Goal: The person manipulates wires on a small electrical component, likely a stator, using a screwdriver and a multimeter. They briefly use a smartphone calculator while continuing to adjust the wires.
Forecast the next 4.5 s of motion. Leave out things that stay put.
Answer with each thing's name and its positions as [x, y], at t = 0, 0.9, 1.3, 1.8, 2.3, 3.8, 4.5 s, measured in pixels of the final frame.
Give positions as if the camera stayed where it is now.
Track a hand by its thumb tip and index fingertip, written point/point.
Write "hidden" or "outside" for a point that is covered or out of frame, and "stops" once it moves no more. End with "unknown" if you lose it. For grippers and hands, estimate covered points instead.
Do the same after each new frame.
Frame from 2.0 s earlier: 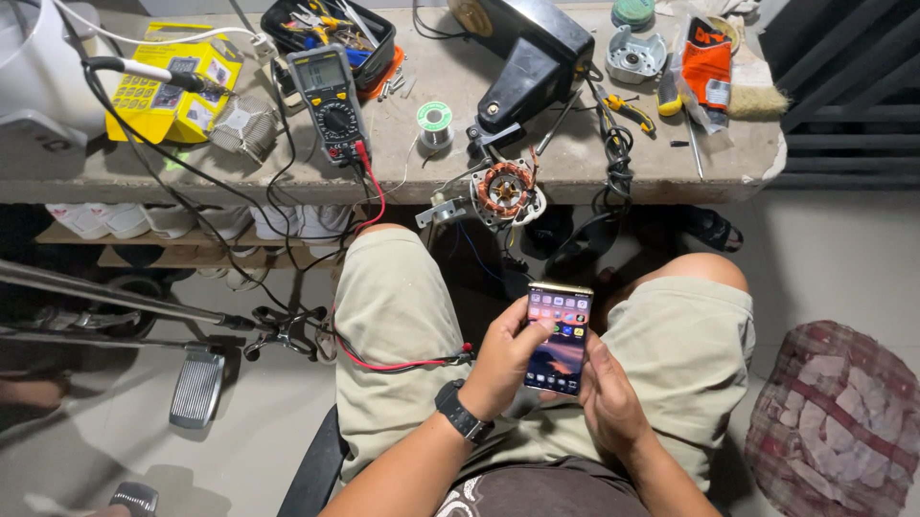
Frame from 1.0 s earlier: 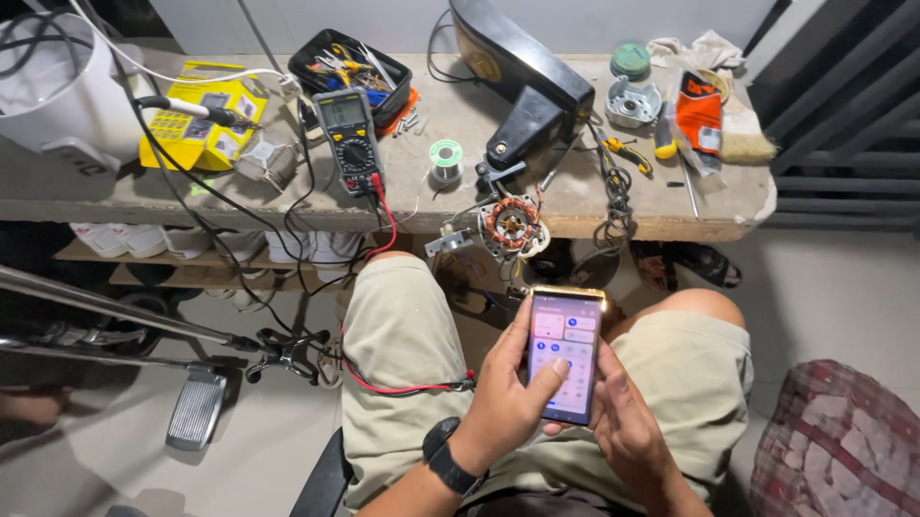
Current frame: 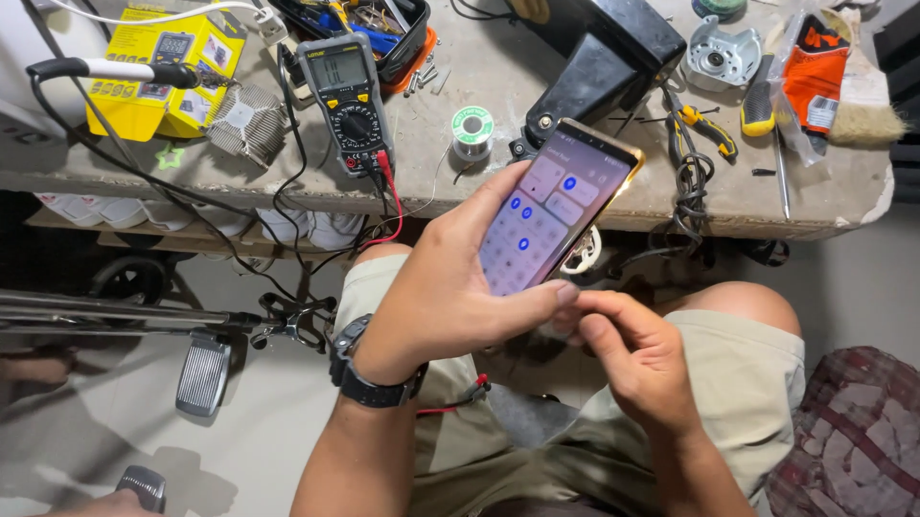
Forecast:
smartphone with gold edge: [553, 210] [541, 234] [556, 243] [546, 234] [570, 247] [362, 244] [380, 242]
left hand: [570, 287]/[542, 166] [563, 293]/[519, 189] [583, 306]/[530, 191] [578, 293]/[524, 185] [597, 310]/[544, 196] [409, 288]/[332, 209] [424, 286]/[341, 214]
right hand: [587, 319]/[570, 299] [670, 174]/[654, 173] [640, 219]/[625, 214] [760, 187]/[747, 176] [761, 172]/[749, 162] [387, 7]/outside outside

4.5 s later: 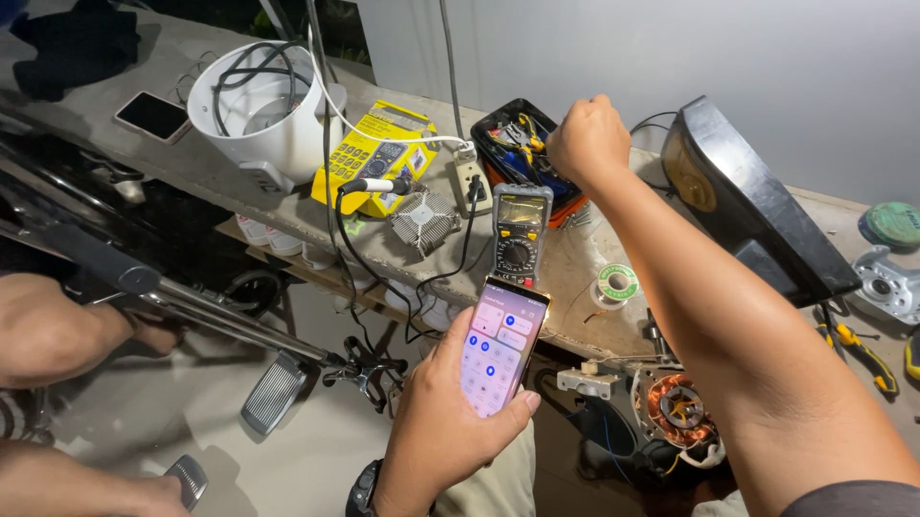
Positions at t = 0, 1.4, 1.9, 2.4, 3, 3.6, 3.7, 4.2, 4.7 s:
smartphone with gold edge: [500, 348] [611, 410] [636, 403] [651, 404] [679, 402] stops
metal tweezers: hidden [844, 449] [811, 484] [780, 463] [765, 456] [758, 453] [769, 454] [774, 457] [766, 455]
left hand: [529, 401]/[473, 312] [646, 491]/[603, 362] [667, 479]/[625, 354] [672, 481]/[635, 355] [698, 474]/[653, 346] stops
right hand: [573, 130]/[578, 138] [802, 441]/[772, 413] [772, 466]/[761, 448] [745, 437]/[749, 433] [729, 431]/[744, 429] [722, 439]/[736, 432] [732, 438]/[751, 432] [738, 437]/[754, 433] [730, 437]/[749, 429]

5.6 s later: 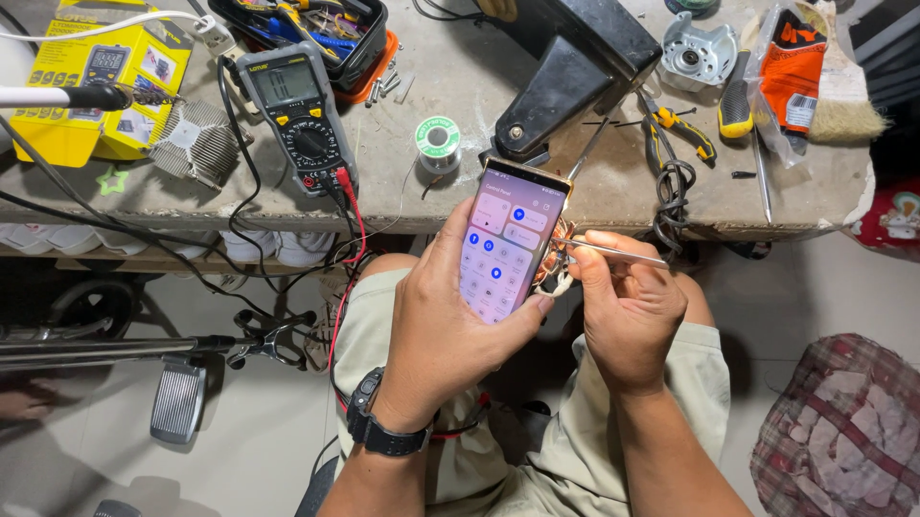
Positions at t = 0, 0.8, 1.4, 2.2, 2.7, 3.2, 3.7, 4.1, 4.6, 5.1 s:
smartphone with gold edge: [509, 241] [510, 243] [508, 244] [501, 246] [489, 249] [495, 254] [498, 253] [495, 253] [482, 250] [484, 248]
metal tweezers: [615, 253] [621, 249] [622, 248] [628, 239] [633, 234] [634, 229] [634, 230] [635, 233] stops
left hand: [544, 297]/[477, 196] [543, 300]/[479, 197] [543, 302]/[475, 197] [534, 309]/[468, 206] [514, 308]/[434, 207] [521, 310]/[438, 207] [521, 311]/[438, 208] [520, 310]/[437, 208] [510, 305]/[426, 203] [511, 305]/[427, 203]
right hand: [583, 249]/[593, 236] [590, 244]/[595, 237] [589, 241]/[592, 234] [600, 233]/[601, 226] [604, 228]/[606, 226] [605, 222]/[609, 218] [605, 223]/[609, 217] [603, 229]/[605, 226] stops

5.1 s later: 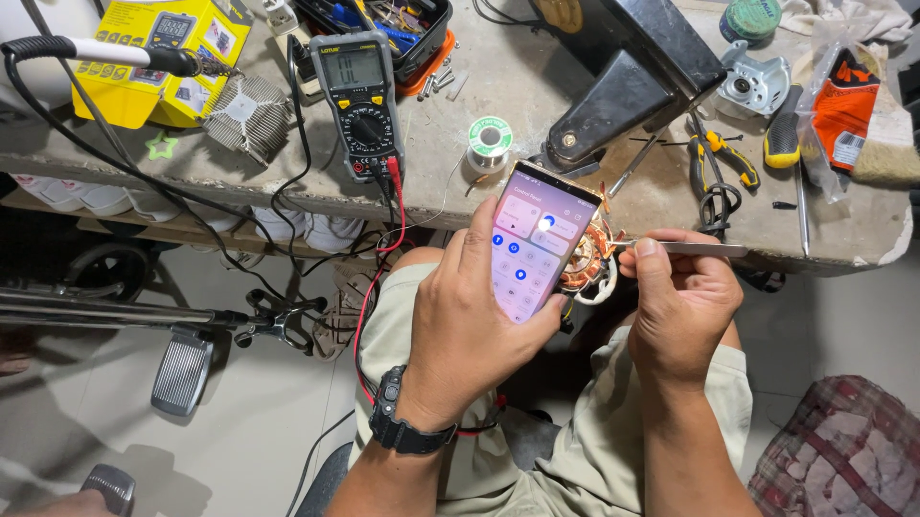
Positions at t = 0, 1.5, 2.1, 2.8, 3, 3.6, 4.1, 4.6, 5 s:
metal tweezers: [680, 248] [644, 260] [652, 257] [661, 252] [662, 253] [721, 269] [669, 280] stops
left hand: [556, 301]/[489, 193] [558, 304]/[489, 197] [559, 305]/[490, 197] [558, 303]/[490, 195] [558, 302]/[491, 195] [571, 310]/[502, 197] [578, 304]/[512, 201] stops
right hand: [648, 240]/[652, 237] [619, 245]/[617, 237] [631, 242]/[624, 248] [634, 248]/[621, 251] [634, 251]/[622, 252] [723, 269]/[687, 251] [627, 272]/[649, 262] [622, 271]/[640, 262] [622, 272]/[640, 263]

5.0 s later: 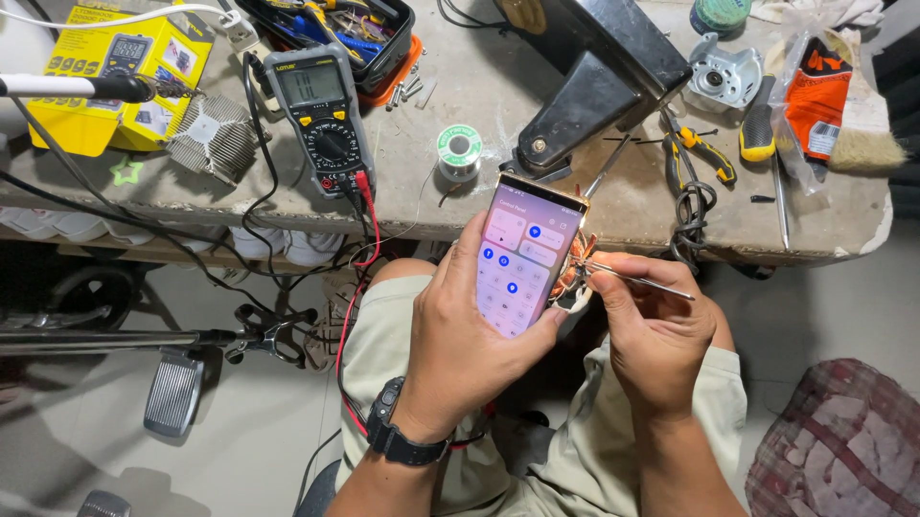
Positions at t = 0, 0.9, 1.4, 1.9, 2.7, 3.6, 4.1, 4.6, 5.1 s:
smartphone with gold edge: [523, 257] [524, 256] [523, 257] [525, 274] [538, 263] stops
metal tweezers: [638, 280] [652, 269] [650, 269] [650, 268] [616, 313] [656, 277] [647, 287] [637, 294] [624, 307]
left hand: [557, 311]/[485, 211] [555, 313]/[482, 210] [553, 315]/[477, 209] [551, 342]/[509, 235] [564, 324]/[505, 214] [575, 317]/[531, 222] [576, 320]/[539, 230] stops
right hand: [599, 275]/[615, 265] [622, 265]/[636, 259] [622, 266]/[639, 259] [620, 265]/[632, 257] [590, 283]/[606, 288] [625, 264]/[640, 268] [616, 275]/[627, 274] [612, 274]/[621, 277] [605, 278]/[610, 283]

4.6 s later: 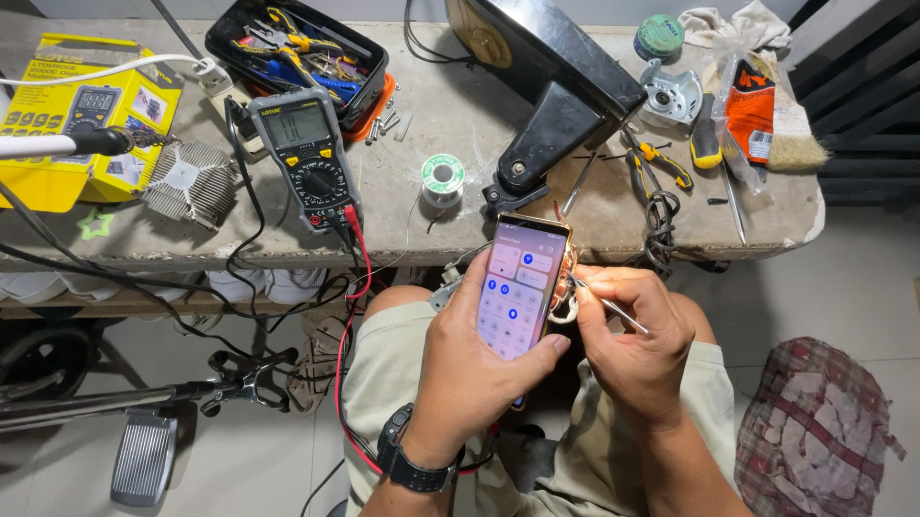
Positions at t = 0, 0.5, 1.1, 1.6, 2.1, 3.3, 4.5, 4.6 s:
metal tweezers: [611, 306] [600, 319] stops
right hand: [585, 289]/[594, 291] [580, 293]/[586, 298] stops

